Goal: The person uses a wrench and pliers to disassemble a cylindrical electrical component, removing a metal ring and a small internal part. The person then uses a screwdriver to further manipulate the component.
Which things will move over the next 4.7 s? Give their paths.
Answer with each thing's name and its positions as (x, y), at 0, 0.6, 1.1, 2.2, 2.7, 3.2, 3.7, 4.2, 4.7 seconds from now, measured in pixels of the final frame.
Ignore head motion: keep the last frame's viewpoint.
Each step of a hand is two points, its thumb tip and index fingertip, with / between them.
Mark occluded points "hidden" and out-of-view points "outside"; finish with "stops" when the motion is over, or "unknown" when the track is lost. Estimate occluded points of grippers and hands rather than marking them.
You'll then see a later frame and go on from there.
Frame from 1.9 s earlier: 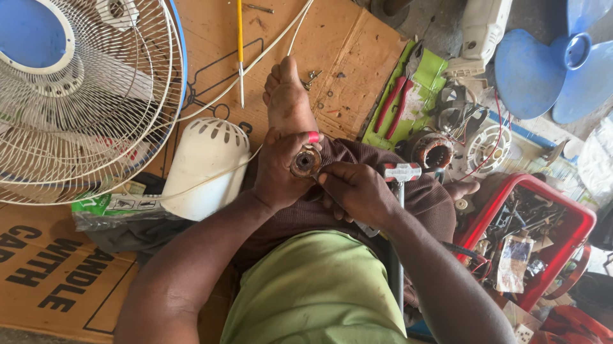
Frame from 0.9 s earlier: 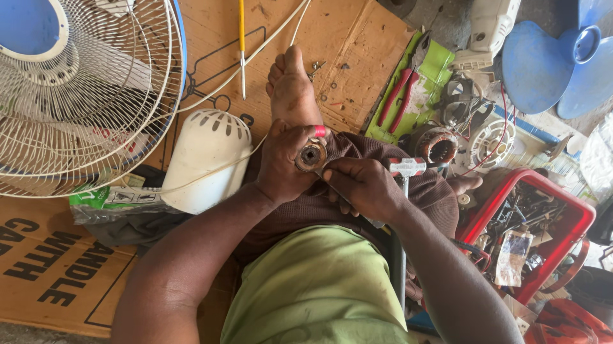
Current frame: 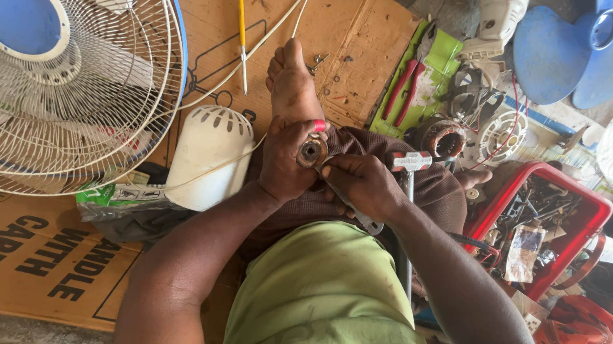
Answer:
left hand: (324, 157)/(327, 127) (327, 153)/(320, 124) (323, 155)/(321, 125) (335, 155)/(317, 126) (330, 157)/(324, 126) (326, 163)/(327, 128) (326, 153)/(322, 125) (328, 156)/(325, 125) (324, 164)/(322, 116)

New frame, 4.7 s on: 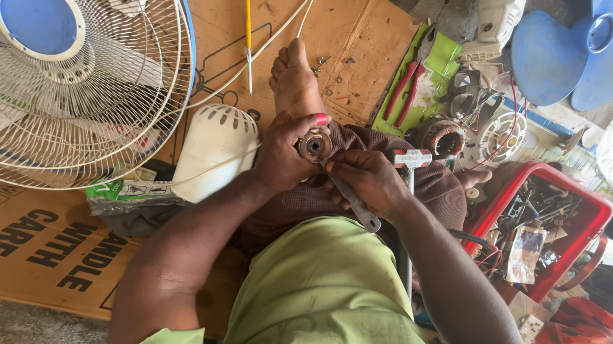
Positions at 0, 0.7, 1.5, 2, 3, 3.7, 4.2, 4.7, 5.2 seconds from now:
flat metal wrench: (351, 197) (350, 203) (360, 200) (359, 206) (354, 201) stops
left hand: (327, 163)/(325, 116) (323, 157)/(319, 119) (325, 162)/(325, 124) (332, 158)/(325, 125) (333, 151)/(322, 116) (344, 155)/(322, 115) (346, 153)/(322, 112) (344, 154)/(322, 114) (336, 152)/(323, 112)
right hand: (331, 166)/(324, 172) (326, 175)/(320, 178) (335, 175)/(328, 181) (333, 180)/(329, 187) (333, 173)/(326, 176) stops

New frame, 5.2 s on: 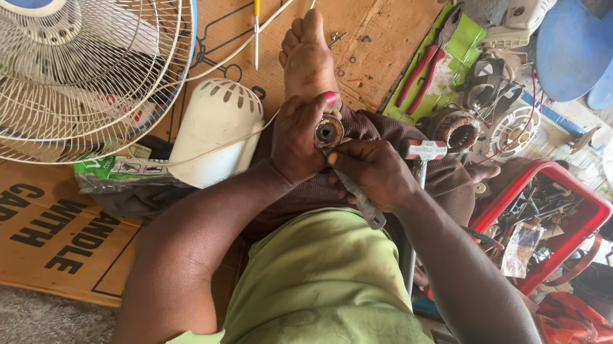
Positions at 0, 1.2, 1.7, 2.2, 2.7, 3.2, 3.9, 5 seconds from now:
left hand: (342, 136)/(332, 93) (338, 139)/(334, 98) (334, 141)/(337, 99) (348, 136)/(332, 94) (354, 136)/(331, 95) (336, 150)/(331, 95) (343, 140)/(335, 91) (341, 138)/(340, 93)

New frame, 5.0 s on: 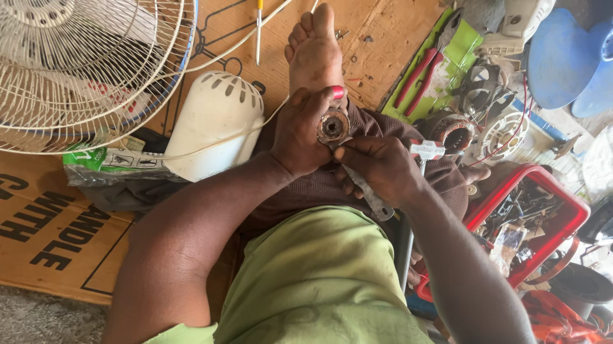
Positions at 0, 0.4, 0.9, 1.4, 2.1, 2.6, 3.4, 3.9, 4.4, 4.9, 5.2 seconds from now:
flat metal wrench: (362, 185) (353, 187) (351, 188) (355, 190) (354, 189) (354, 186) (348, 188) (344, 188) (346, 188) (344, 182) (344, 188)
left hand: (338, 137)/(340, 91) (354, 137)/(338, 87) (356, 136)/(336, 87) (351, 135)/(334, 90) (340, 129)/(332, 86) (337, 141)/(330, 88) (350, 132)/(335, 92) (349, 132)/(331, 91) (350, 137)/(334, 94) (350, 134)/(335, 91) (351, 132)/(337, 92)

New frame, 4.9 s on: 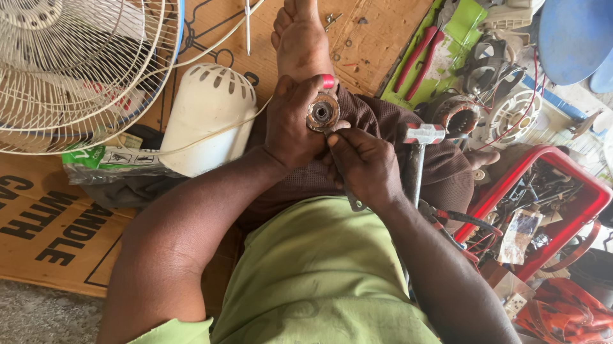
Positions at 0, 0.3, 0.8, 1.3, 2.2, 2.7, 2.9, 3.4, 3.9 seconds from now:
cylindrical metal motor component: (322, 113) (323, 115) (324, 113) (324, 117) (321, 128) (323, 129) (322, 127) stops
flat metal wrench: (344, 172) (344, 178) (340, 176) (345, 180) (342, 190) (337, 193) (335, 191) stops
left hand: (348, 122)/(330, 78) (349, 120)/(332, 79) (352, 119)/(326, 81) (351, 123)/(329, 85) (350, 130)/(327, 95) (350, 129)/(328, 94) (349, 129)/(324, 95) stops
right hand: (333, 138)/(324, 151) (335, 138)/(327, 147) (336, 137)/(325, 144) (340, 140)/(331, 150) (335, 152)/(326, 161) (339, 152)/(325, 159) (336, 150)/(324, 155) (333, 146)/(322, 148) (337, 144)/(323, 150)

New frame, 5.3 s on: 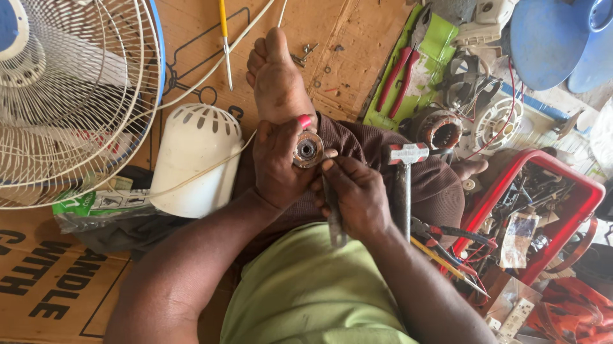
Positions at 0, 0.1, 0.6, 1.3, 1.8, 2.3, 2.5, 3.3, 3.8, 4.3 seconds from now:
cylindrical metal motor component: (306, 150) (305, 148) (305, 154) (303, 152) (302, 149) (303, 151) (302, 152) (299, 141) (300, 140) (303, 138)
flat metal wrench: (331, 205) (336, 202) (351, 191) (352, 184) (352, 184) (355, 185) (354, 182) (325, 197) (330, 193) (321, 201)
left hand: (334, 149)/(306, 118) (330, 148)/(306, 118) (318, 156)/(307, 122) (316, 157)/(305, 121) (313, 153)/(307, 120) (318, 163)/(315, 123) (317, 162)/(313, 123) (313, 147)/(306, 111) (324, 152)/(311, 106) (333, 146)/(305, 105)
right hand: (329, 162)/(318, 170) (328, 159)/(319, 170) (329, 162)/(323, 171) (327, 160)/(322, 170) (328, 159)/(324, 169) (322, 169)/(322, 179) (323, 170)/(321, 175) (305, 162)/(300, 171) (318, 166)/(312, 179) (316, 167)/(308, 178)

